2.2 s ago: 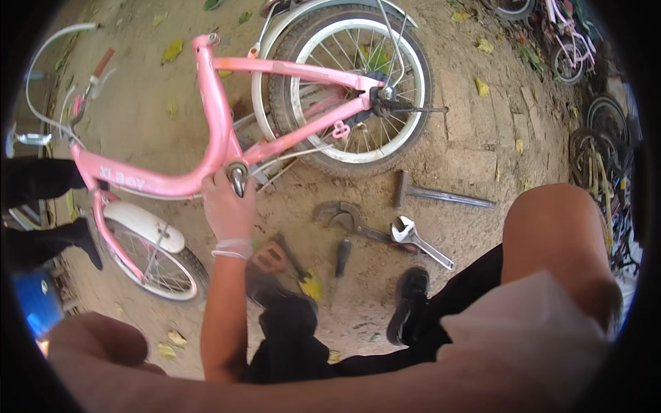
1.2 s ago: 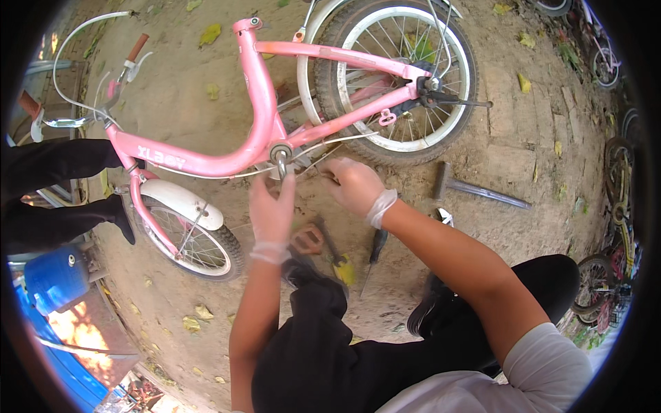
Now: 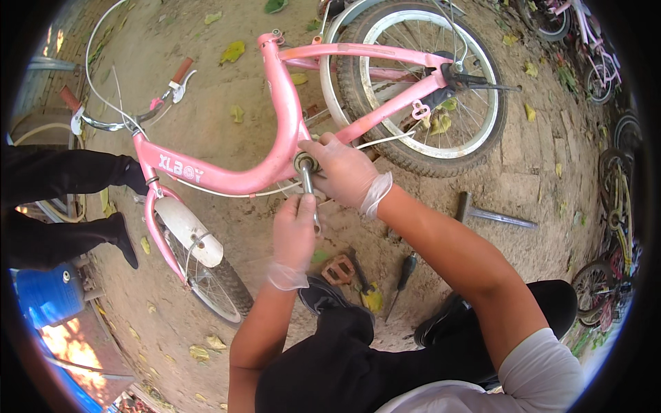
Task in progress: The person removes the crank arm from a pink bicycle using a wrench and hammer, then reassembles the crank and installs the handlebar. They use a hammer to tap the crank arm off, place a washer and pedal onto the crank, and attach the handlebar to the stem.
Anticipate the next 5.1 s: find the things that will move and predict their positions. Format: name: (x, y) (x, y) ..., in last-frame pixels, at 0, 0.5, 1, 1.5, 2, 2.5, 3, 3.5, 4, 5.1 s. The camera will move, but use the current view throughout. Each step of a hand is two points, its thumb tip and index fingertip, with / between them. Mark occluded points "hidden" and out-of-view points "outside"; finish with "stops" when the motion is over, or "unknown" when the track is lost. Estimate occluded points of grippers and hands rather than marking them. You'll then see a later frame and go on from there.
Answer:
left hand: (309, 194)/(318, 205) (311, 196)/(320, 207) (309, 197)/(319, 207) (309, 200)/(317, 208) (298, 198)/(306, 206) (300, 198)/(307, 206) (309, 200)/(317, 207) (308, 198)/(317, 207) (309, 200)/(317, 208) (311, 207)/(319, 213)
right hand: (312, 175)/(313, 158) (314, 179)/(312, 159) (312, 178)/(310, 158) (312, 177)/(314, 160) (309, 177)/(308, 161) (308, 177)/(305, 161) (314, 185)/(311, 161) (330, 176)/(320, 158) (332, 171)/(322, 160) (335, 180)/(323, 167)

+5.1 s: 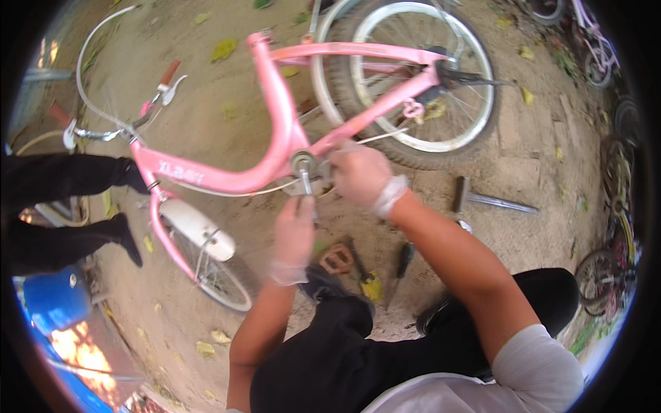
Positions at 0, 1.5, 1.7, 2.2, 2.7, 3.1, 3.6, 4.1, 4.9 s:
pink child's bicycle: (280, 157) (300, 172) (301, 170) (293, 168) stops
small metal ring nut: (303, 163) (323, 179) (324, 178) (315, 172) stops
left hand: (306, 197)/(314, 202) (311, 203)/(313, 190) (329, 203)/(335, 199) (328, 200)/(336, 204) (328, 194)/(339, 199) (328, 198)/(337, 200) (329, 199)/(337, 202) stops
right hand: (327, 169)/(315, 157) (345, 189)/(330, 170) (338, 187)/(321, 169) (343, 185)/(329, 167) (339, 170)/(328, 159) (344, 172)/(336, 165) (333, 174)/(322, 168) (339, 172)/(329, 165) (341, 182)/(334, 178)

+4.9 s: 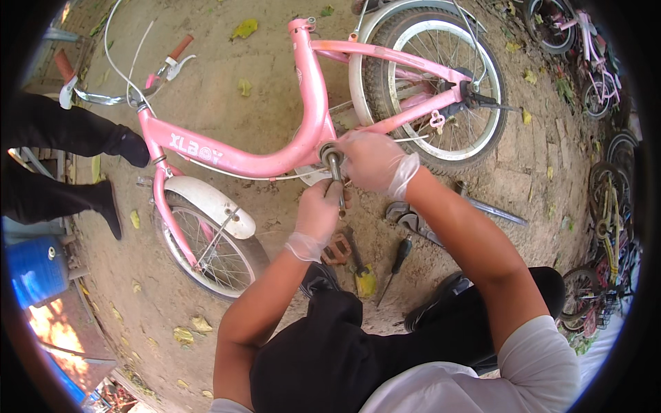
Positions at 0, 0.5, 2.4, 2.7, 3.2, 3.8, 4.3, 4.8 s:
dark-handled screwdriver: (400, 259) (400, 259) (400, 259) (400, 259) (400, 259) (401, 253) (408, 255) (369, 198)
silver adjustable wrench: hidden hidden hidden (459, 237) (459, 242) (484, 229) stops
small metal ring nut: (330, 153) (334, 156) (363, 241) stops
left hand: (339, 184)/(346, 191) (342, 188)/(346, 192) (338, 238)/(337, 235) (353, 253)/(351, 249) (381, 265)/(381, 257) (411, 254)/(394, 253) (409, 269)/(413, 255) (366, 225)/(376, 202)
right hand: (353, 166)/(344, 162) (359, 160)/(351, 155) (421, 229)/(421, 227) (454, 250)/(462, 242) (454, 258)/(463, 247) (481, 246)/(488, 236) (432, 249)/(440, 238) (432, 254)/(440, 244)

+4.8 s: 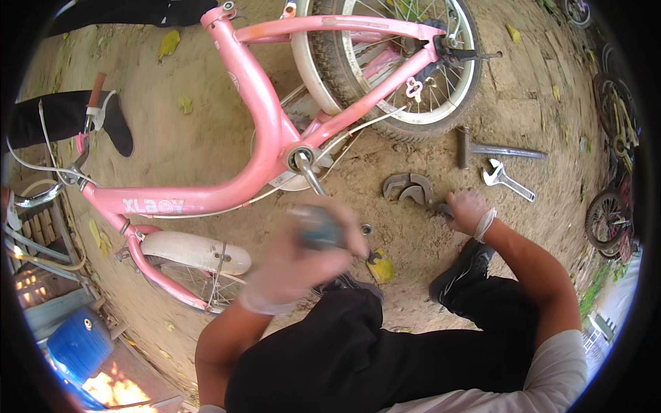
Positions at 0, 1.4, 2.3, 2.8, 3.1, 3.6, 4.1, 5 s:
dark-handled screwdriver: (320, 232) (225, 74) (235, 71) (225, 80) (227, 80) (225, 79) (232, 74) (237, 74)
metal-handled hammer: (492, 150) (481, 155) (489, 142) (487, 142) (487, 132) outside outside (176, 35)
left hand: (336, 255)/(346, 215) (193, 15)/(210, 20) (205, 27)/(216, 35) (197, 32)/(208, 43) (199, 32)/(209, 44) (210, 37)/(217, 51) (224, 43)/(226, 49) (223, 41)/(223, 47)
right hand: (449, 218)/(455, 205) (490, 162)/(492, 153) (488, 157)/(493, 141) (485, 155)/(489, 141) (489, 155)/(491, 132) (383, 3)/outside outside outside

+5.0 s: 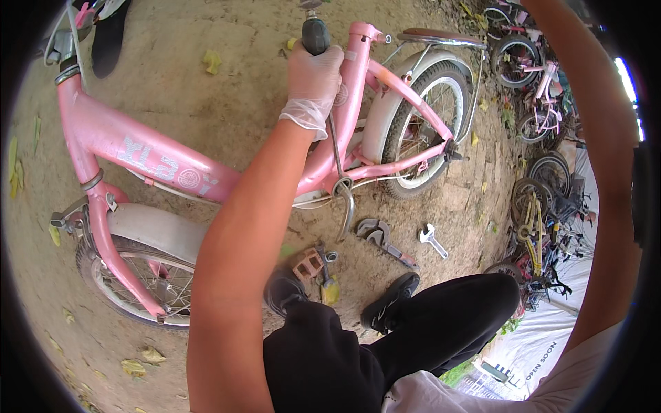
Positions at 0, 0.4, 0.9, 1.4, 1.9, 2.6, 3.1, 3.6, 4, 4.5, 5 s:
dark-handled screwdriver: (325, 83) (322, 83) (318, 87) (313, 86) (303, 88) (308, 99) (390, 83) (403, 93) (399, 94) (384, 121) (399, 104)
metal-handled hammer: (313, 3) outside (500, 19) hidden hidden hidden (524, 107) (508, 164) (521, 135) (538, 162) (501, 141)
left hand: (339, 48)/(331, 51) (336, 50)/(330, 52) (332, 52)/(324, 57) (328, 45)/(315, 48) (316, 51)/(306, 53) (324, 59)/(316, 66) (422, 74)/(410, 72) (428, 93)/(418, 88) (423, 95)/(398, 112) (404, 117)/(377, 134) (423, 105)/(397, 116)
right hand: outside outside outside outside outside outside (509, 98)/(509, 66) (501, 180)/(509, 159) (510, 131)/(513, 106) (508, 94)/(504, 68) (498, 155)/(500, 127)

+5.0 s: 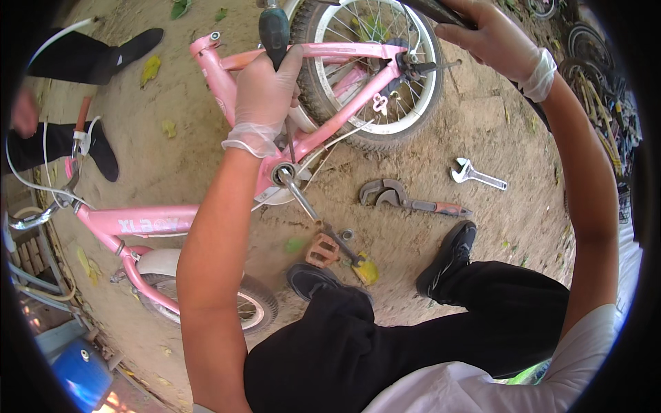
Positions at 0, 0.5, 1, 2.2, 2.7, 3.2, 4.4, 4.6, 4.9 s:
dark-handled screwdriver: (280, 67) (311, 64) (341, 71) (169, 144) (182, 174) (187, 169) (194, 162) stops
metal-handled hammer: (439, 12) (485, 76) (466, 60) (428, 35) (279, 1) (159, 61) (87, 45) (86, 51) (73, 65)
left hand: (302, 49)/(295, 76) (342, 54)/(321, 75) (359, 73)/(340, 71) (161, 118)/(178, 121) (173, 154)/(181, 160) (179, 154)/(187, 158) (179, 152)/(199, 149) stops
right hand: (443, 33)/outside (484, 96)/(484, 68) (470, 80)/(469, 54) (454, 73)/(445, 41) (321, 11)/outside (166, 62)/(166, 41) (108, 103)/(108, 98) (106, 115)/(101, 113) (102, 120)/(101, 119)

